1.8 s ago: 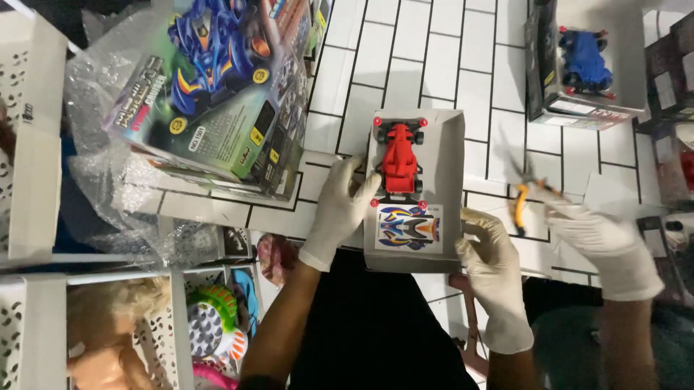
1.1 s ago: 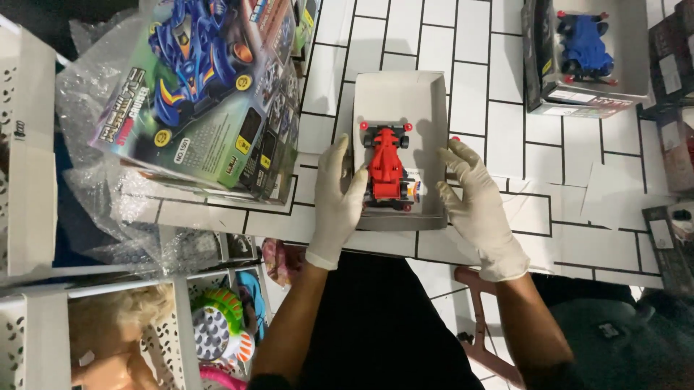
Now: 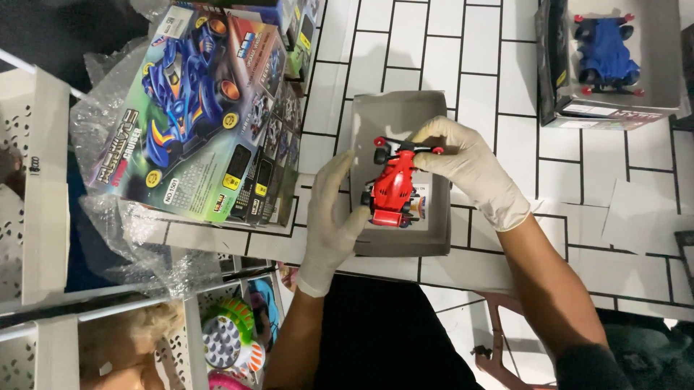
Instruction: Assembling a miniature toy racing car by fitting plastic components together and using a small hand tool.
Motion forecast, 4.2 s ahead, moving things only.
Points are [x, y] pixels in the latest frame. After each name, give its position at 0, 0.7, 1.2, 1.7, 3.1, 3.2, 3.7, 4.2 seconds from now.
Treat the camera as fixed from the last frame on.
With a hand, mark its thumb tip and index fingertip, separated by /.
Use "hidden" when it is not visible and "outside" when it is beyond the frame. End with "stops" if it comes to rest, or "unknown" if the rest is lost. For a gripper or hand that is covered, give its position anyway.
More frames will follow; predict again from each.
black toy car chassis: [395, 184] [383, 175] [389, 175] [388, 177] [377, 154] [363, 142] [363, 131] [361, 128]
red toy car body shell: [395, 182] [391, 177] [398, 176] [397, 177] [387, 150] [372, 137] [371, 128] [370, 127]
red rear spoiler piece: [386, 218] [389, 218] [395, 220] [396, 218] [394, 179] [394, 176] [401, 164] [399, 161]
small screwdriver: hidden hidden [427, 143] [426, 143] [433, 137] [429, 145] [410, 167] hidden
small red guide roller: [438, 149] [406, 133] hidden hidden hidden hidden [466, 156] [466, 156]
small red guide roller: [380, 141] hidden hidden hidden [398, 146] stops
left hand: [373, 210]/[354, 157] [400, 189]/[396, 152] [403, 190]/[404, 160] [407, 189]/[403, 153] [397, 164]/[370, 120] [378, 150]/[351, 106] [367, 138]/[366, 114] [374, 136]/[371, 113]
right hand: [408, 162]/[412, 142] [418, 128]/[428, 142] [410, 142]/[419, 140] [413, 139]/[415, 131] [412, 137]/[418, 123] [406, 141]/[415, 136] [394, 159]/[397, 160] [396, 158]/[402, 162]

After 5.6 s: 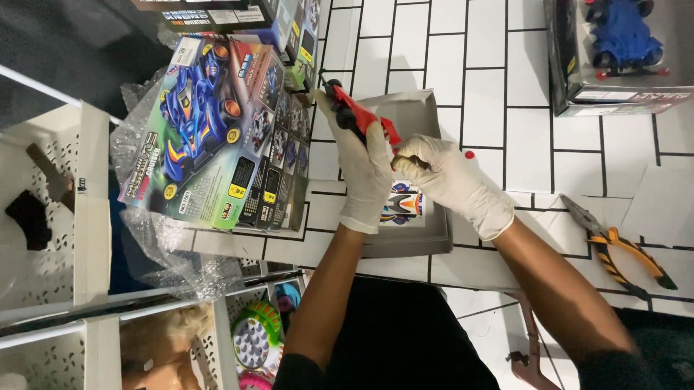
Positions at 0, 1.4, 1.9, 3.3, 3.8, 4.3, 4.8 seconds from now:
black toy car chassis: [354, 121] [331, 124] [354, 128] [367, 127] [361, 124] [348, 121] [366, 131]
red toy car body shell: [362, 116] [337, 118] [361, 121] [377, 124] [372, 123] [359, 123] [381, 130]
red rear spoiler piece: [390, 132] [369, 133] [399, 136] [408, 148] [402, 151] [408, 154] hidden
small screwdriver: [415, 163] [425, 150] [424, 155] stops
left hand: [374, 123]/[317, 94] [332, 114]/[312, 105] [372, 129]/[346, 107] [389, 134]/[371, 97] [384, 130]/[357, 92] [371, 131]/[367, 117] [382, 143]/[359, 91]
right hand: [392, 159]/[399, 166] [405, 145]/[409, 147] [397, 151]/[405, 151] [399, 148]/[400, 142] [389, 158]/[393, 142] [390, 156]/[386, 139] [387, 165]/[394, 133]

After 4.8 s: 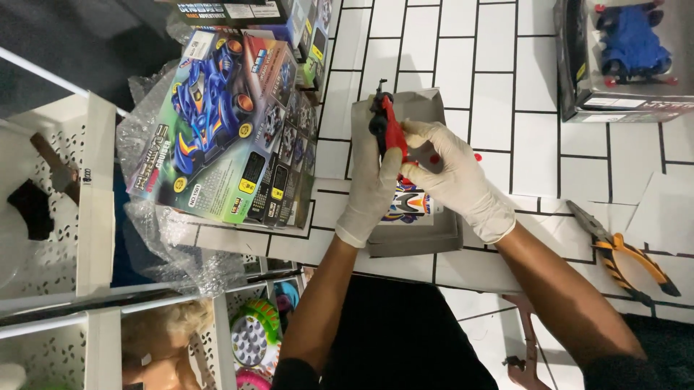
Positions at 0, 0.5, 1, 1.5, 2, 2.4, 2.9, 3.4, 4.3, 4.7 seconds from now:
black toy car chassis: [381, 130] [383, 132] [353, 131] [354, 129] [357, 128] [362, 133] [339, 125] [352, 132] [357, 138] [352, 142]
red toy car body shell: [394, 130] [399, 133] [407, 137] [410, 138] [409, 136] [405, 140] [401, 136] [406, 150] [408, 150] [403, 156]
left hand: [396, 143]/[375, 90] [404, 143]/[378, 94] [378, 142]/[362, 116] [379, 151]/[374, 132] [383, 146]/[370, 119] [380, 151]/[370, 117] [361, 127]/[353, 117] [376, 137]/[366, 122] [384, 134]/[374, 119] [376, 150]/[369, 132]
right hand: [397, 165]/[406, 133] [397, 165]/[401, 127] [400, 168]/[409, 118] [406, 163]/[403, 126] [409, 159]/[403, 130] [411, 158]/[402, 133] [408, 158]/[406, 122] [401, 171]/[403, 125] stops

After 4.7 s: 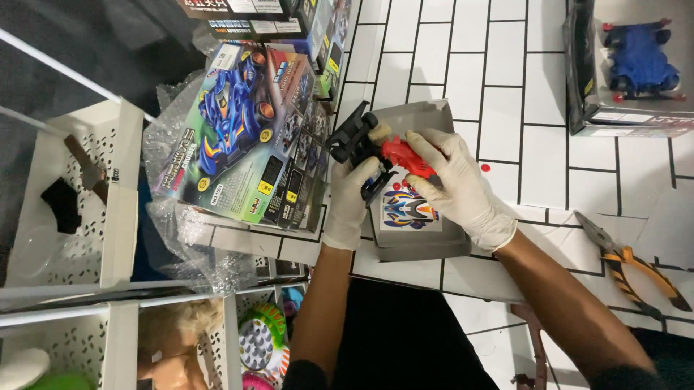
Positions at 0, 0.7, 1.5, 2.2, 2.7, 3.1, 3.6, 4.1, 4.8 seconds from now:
black toy car chassis: [362, 149] [362, 152] [357, 144] [382, 163] [405, 180] [416, 166] [415, 167] [411, 166] [384, 168]
red toy car body shell: [409, 158] [411, 154] [422, 145] [426, 209] stops
left hand: [385, 158]/[379, 141] [390, 172]/[384, 149] [389, 145]/[377, 134] [386, 158]/[397, 142] [418, 154]/[427, 156] [413, 176]/[414, 139] [413, 174]/[418, 143] [408, 174]/[412, 146] [362, 183]/[367, 160]
right hand: [407, 175]/[409, 136] [414, 162]/[410, 132] [418, 165]/[419, 123] [416, 169]/[418, 167] [410, 175]/[412, 165] [414, 166]/[422, 159] [413, 163]/[420, 157] [412, 169]/[421, 164] [423, 157]/[419, 150]

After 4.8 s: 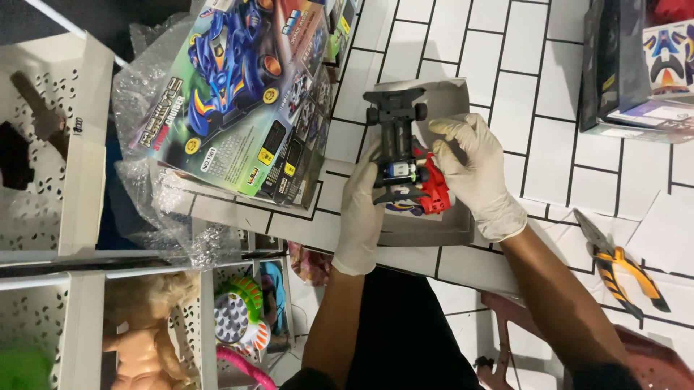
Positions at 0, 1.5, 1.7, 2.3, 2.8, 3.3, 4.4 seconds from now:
black toy car chassis: [397, 145] [347, 152] [355, 155] [369, 154] stops
small screwdriver: [457, 152] [449, 136] hidden hidden hidden hidden hidden
left hand: [372, 160]/[377, 135] [375, 181]/[364, 175] [387, 182]/[375, 177] [396, 191]/[383, 180] [389, 198]/[384, 187] [388, 192]/[385, 189] [391, 190]/[383, 179]
right hand: [437, 138]/[435, 129] [418, 140]/[414, 137] [415, 146]/[401, 153] [410, 164]/[406, 169] [415, 158]/[410, 163] [409, 167]/[406, 165] [403, 174]/[405, 169]

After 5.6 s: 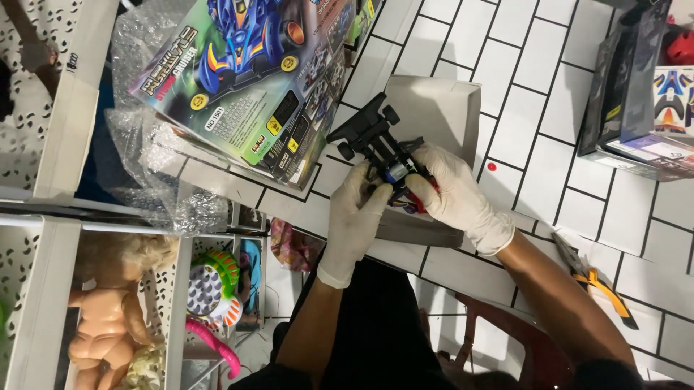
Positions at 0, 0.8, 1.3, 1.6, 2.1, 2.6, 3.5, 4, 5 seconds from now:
left hand: [389, 184]/[388, 177] [383, 190]/[389, 194] [385, 186]/[387, 183] [392, 184]/[391, 184] [385, 188]/[390, 187] [392, 183]/[383, 183] [388, 189]/[385, 191] [383, 187]/[388, 184] [382, 187]/[385, 195]

